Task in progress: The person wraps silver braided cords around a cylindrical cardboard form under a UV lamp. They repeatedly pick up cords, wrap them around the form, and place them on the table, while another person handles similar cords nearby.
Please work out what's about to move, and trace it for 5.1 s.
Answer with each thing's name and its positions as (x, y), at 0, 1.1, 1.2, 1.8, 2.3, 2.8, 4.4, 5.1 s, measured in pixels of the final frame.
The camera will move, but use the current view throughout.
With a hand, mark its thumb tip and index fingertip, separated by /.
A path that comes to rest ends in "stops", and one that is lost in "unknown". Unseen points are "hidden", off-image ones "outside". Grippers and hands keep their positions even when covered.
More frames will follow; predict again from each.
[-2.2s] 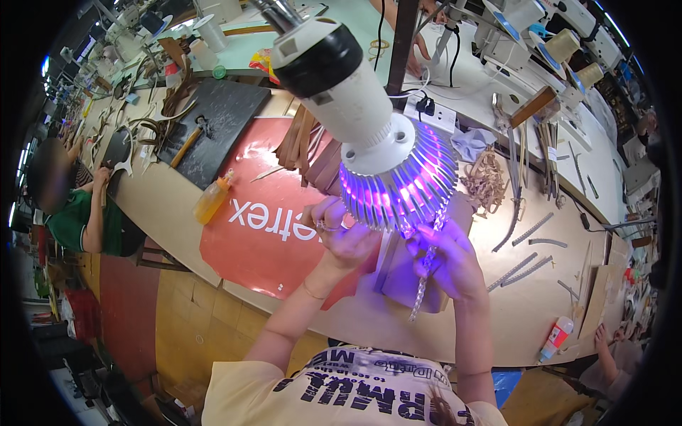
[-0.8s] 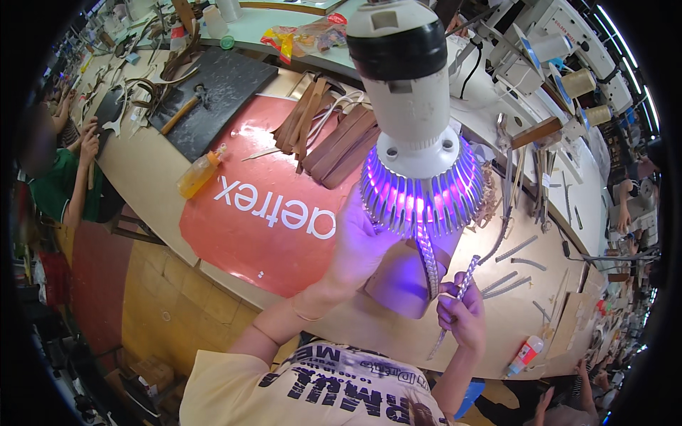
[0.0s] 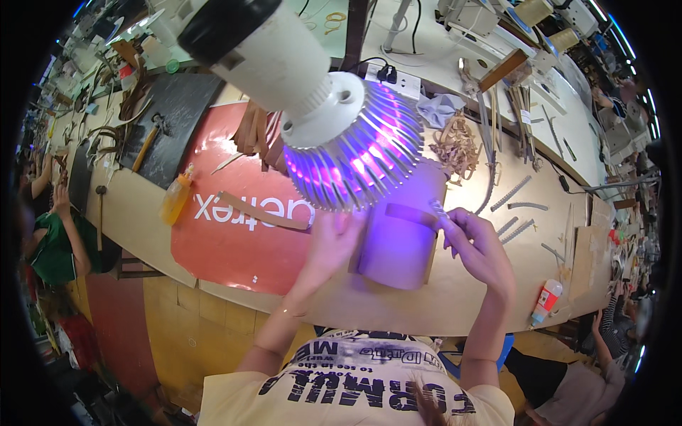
silver braided cord: (439, 211) (409, 213) (405, 210) (428, 222) hidden hidden hidden hidden
left hand: (359, 212)/(353, 190) (377, 211)/(372, 190) (376, 210)/(371, 188) (373, 217)/(369, 195) (372, 223)/(373, 210) (370, 221)/(371, 205) (369, 224)/(369, 215) (382, 232)/(383, 203)
right hand: (444, 223)/(438, 230) (404, 213)/(405, 212) (401, 211)/(403, 209) (404, 215)/(407, 212) (401, 211)/(403, 211) (402, 209)/(403, 211) (412, 215)/(422, 192) (414, 211)/(425, 184)

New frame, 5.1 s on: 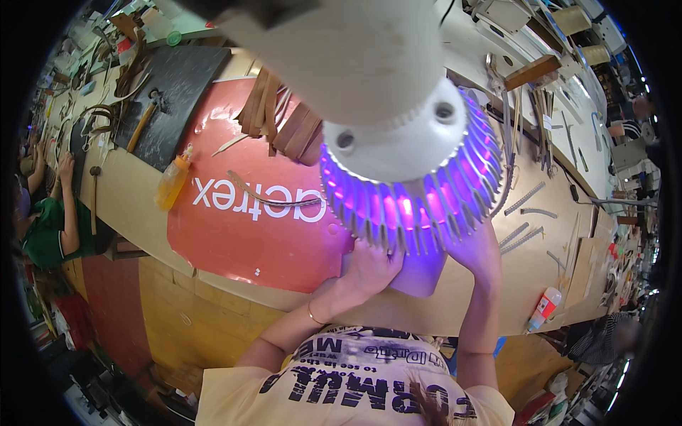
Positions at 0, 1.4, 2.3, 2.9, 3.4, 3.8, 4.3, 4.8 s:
left hand: (395, 231)/(400, 201) (386, 233)/(404, 209) (403, 247)/(422, 214) (395, 245)/(415, 212) (390, 250)/(425, 225) (392, 250)/(428, 226) (388, 251)/(429, 227) (384, 253)/(428, 225)
right hand: (433, 213)/(448, 186) (449, 228)/(465, 211) (460, 226)/(474, 210) (454, 225)/(471, 215) (452, 228)/(469, 220) (454, 231)/(473, 220) (453, 230)/(472, 220) (455, 235)/(469, 226)

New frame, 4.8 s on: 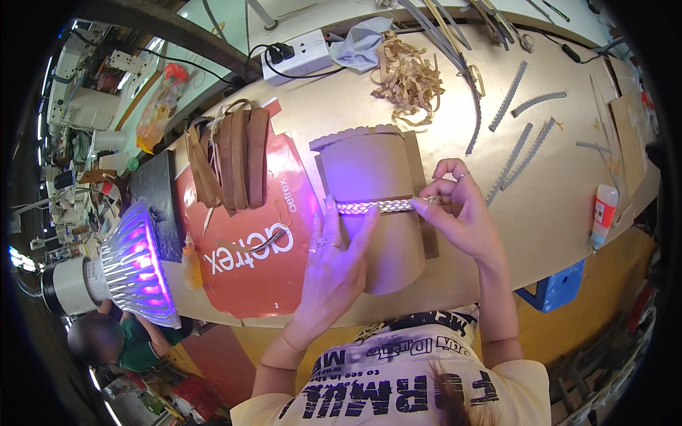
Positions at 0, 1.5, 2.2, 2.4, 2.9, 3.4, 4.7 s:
silver braided cord: (388, 206) (386, 197) (374, 199) (381, 187) (304, 255) (257, 254) (257, 254)
brown leather strap: (382, 200) (386, 202) (375, 206) (380, 194) (305, 258) (256, 257) (256, 257)
silver braided cord: (529, 154) (529, 154) (529, 154) (529, 154) (529, 154) (529, 154) (514, 184)
left hand: (351, 254)/(375, 208) (346, 246)/(367, 201) (361, 234)/(345, 195) (362, 221)/(342, 189) (287, 269)/(280, 262) (219, 257)/(210, 245) (270, 107)/(272, 100)
right hand: (414, 202)/(434, 179) (425, 186)/(429, 176) (387, 237)/(419, 179) (412, 213)/(435, 173) (485, 195)/(526, 166) (527, 182)/(534, 172) (529, 194)/(526, 184)

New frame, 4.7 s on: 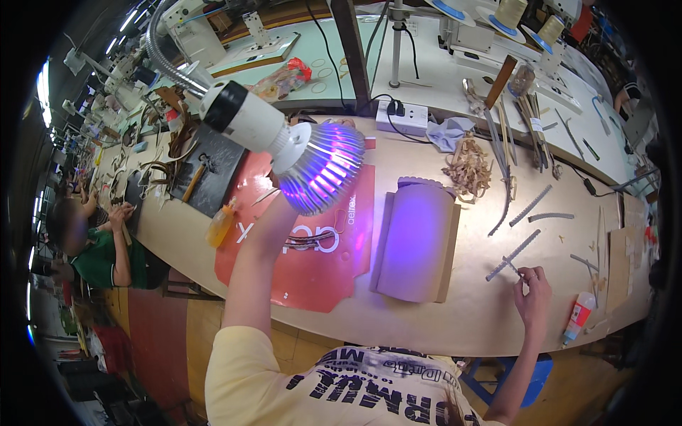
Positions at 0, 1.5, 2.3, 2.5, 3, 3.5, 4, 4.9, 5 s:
silver braided cord: (515, 268) (407, 222) (415, 245) (446, 153) (432, 218) (446, 227) hidden hidden hidden
brown leather strap: hidden (382, 220) (411, 224) (420, 225) (425, 233) (401, 238) (395, 238) stops
left hand: (360, 142)/(363, 138) (395, 225)/(390, 212) (361, 215)/(356, 194) (374, 227)/(383, 206) (401, 237)/(412, 225) (409, 234)/(403, 222) (396, 224)/(399, 216) (386, 223)/(395, 219) (383, 222)/(392, 219)
right hand: (523, 282)/(523, 273) (423, 230)/(424, 221) (407, 191)/(427, 153) (438, 162)/(468, 137) (484, 193)/(534, 175) (454, 228)/(456, 229) (415, 224)/(420, 225) stops

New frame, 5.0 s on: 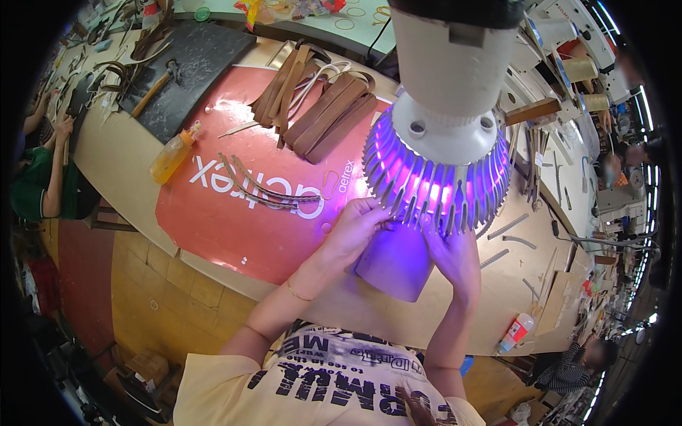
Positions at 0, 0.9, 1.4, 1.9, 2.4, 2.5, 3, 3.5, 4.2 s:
left hand: (388, 205)/(400, 205) (387, 204)/(396, 202) (392, 206)/(401, 201) (390, 207)/(400, 198) (394, 202)/(399, 188) (394, 200)/(397, 182) (395, 197)/(396, 180) (394, 204)/(394, 190) (404, 229)/(415, 205)
right hand: (425, 213)/(428, 217) (423, 209)/(424, 213) (432, 207)/(422, 213) (421, 214)/(420, 219) (422, 209)/(426, 208) (423, 209)/(435, 200) (433, 213)/(450, 194) (430, 215)/(448, 198) (426, 215)/(443, 197)

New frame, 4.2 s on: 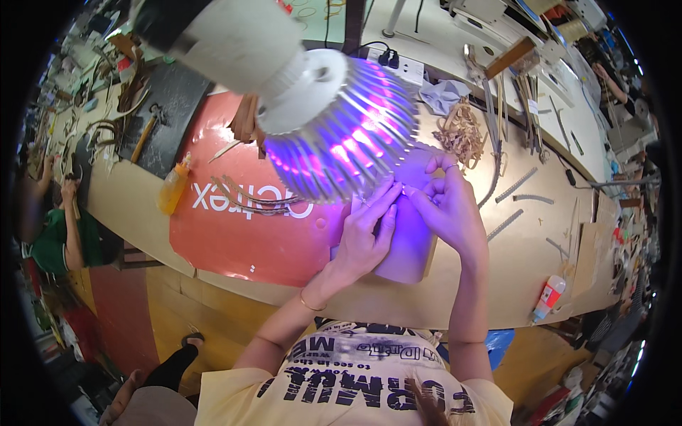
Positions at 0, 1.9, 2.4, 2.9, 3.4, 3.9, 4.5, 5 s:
silver braided cord: (403, 187) (414, 216) (415, 215) (412, 215) (409, 212) (423, 211) (413, 206) (413, 206)
brown leather strap: hidden (408, 220) (410, 208) (407, 208) (407, 206) (420, 215) (411, 211) (411, 211)
white glue bottle with red label: (549, 297) (549, 297) (549, 297) (549, 297) (549, 297) (549, 297) (547, 295) (445, 280)
left hand: (393, 209)/(400, 183) (397, 256)/(404, 213) (400, 259)/(405, 213) (404, 262)/(409, 212) (404, 256)/(413, 210) (399, 245)/(412, 207) (403, 263)/(413, 235) (446, 306)/(429, 227)
right hand: (413, 190)/(428, 168) (427, 216)/(437, 223) (432, 215)/(431, 227) (426, 217)/(424, 230) (424, 214)/(430, 220) (445, 215)/(448, 223) (547, 279)/(550, 276) (471, 243)/(483, 213)

